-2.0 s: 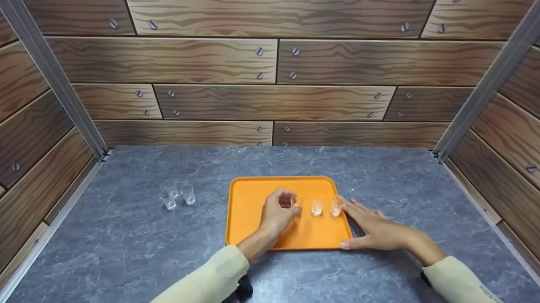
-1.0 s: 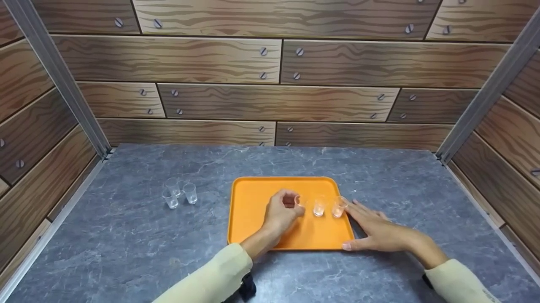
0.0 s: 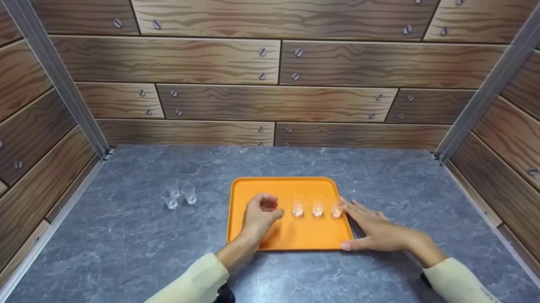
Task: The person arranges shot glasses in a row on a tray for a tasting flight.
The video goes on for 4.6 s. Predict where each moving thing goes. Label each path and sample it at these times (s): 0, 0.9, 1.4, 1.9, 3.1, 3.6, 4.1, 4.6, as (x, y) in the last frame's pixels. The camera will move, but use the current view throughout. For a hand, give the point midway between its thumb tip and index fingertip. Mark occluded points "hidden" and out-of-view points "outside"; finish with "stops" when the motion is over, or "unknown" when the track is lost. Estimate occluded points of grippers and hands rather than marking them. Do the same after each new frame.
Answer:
left hand: (288, 209) (263, 205) (237, 208) (214, 208) (174, 201) (178, 197) (181, 198) (181, 201)

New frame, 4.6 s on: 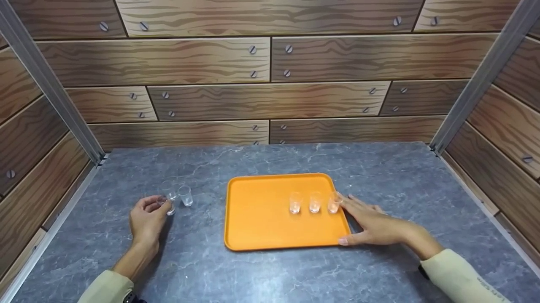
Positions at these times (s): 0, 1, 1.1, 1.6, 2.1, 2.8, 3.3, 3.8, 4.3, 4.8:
clear shot glass: (167, 205) (172, 206) (175, 206) (187, 208) (203, 206) (229, 203) (242, 206) (253, 207) (267, 205) (274, 205)
left hand: (178, 203) (184, 200) (187, 200) (199, 201) (214, 200) (240, 199) (253, 201) (264, 202) (277, 202) (284, 203)

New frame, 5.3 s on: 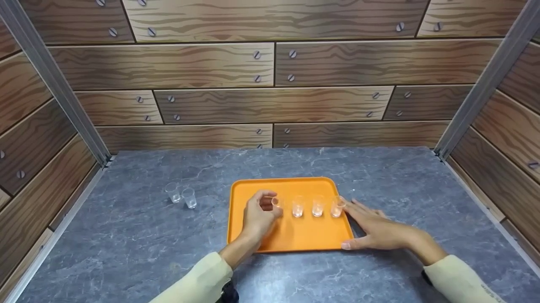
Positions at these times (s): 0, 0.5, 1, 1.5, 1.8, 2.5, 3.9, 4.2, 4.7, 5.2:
left hand: (287, 207) (285, 206) (279, 206) (268, 206) (256, 205) (226, 204) (197, 199) (198, 197) (203, 198) (208, 201)

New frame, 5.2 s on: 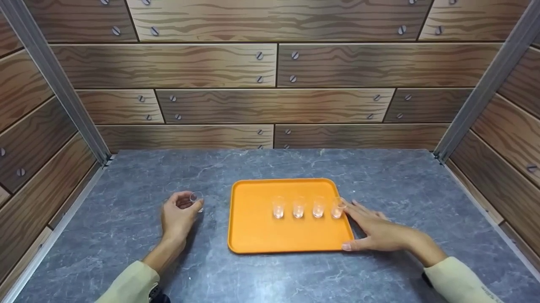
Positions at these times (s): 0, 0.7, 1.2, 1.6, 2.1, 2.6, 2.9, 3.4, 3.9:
clear shot glass: (197, 203) (200, 204) (212, 205) (223, 205) (232, 205) (250, 208) (254, 209) (256, 208) (259, 208)
left hand: (209, 201) (212, 201) (223, 201) (234, 202) (243, 201) (261, 205) (264, 204) (267, 205) (269, 205)

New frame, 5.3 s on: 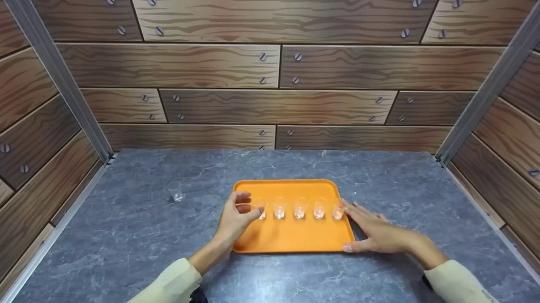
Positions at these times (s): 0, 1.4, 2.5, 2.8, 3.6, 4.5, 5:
clear shot glass: (175, 192) (175, 192) (175, 192) (175, 192) (178, 192) (188, 192) (204, 196)
left hand: (265, 205) (206, 197) (187, 188) (187, 187) (189, 191) (198, 188) (215, 191)

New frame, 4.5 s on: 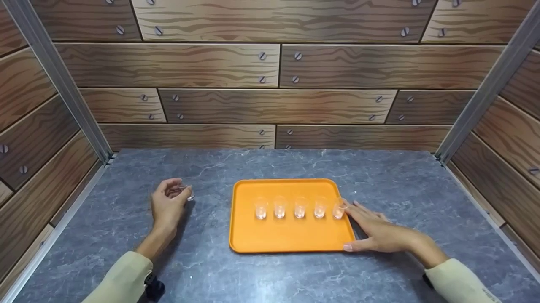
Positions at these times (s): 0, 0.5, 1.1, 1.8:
clear shot glass: (188, 192) (205, 196) (223, 202) (239, 207)
left hand: (198, 188) (215, 191) (234, 197) (250, 203)

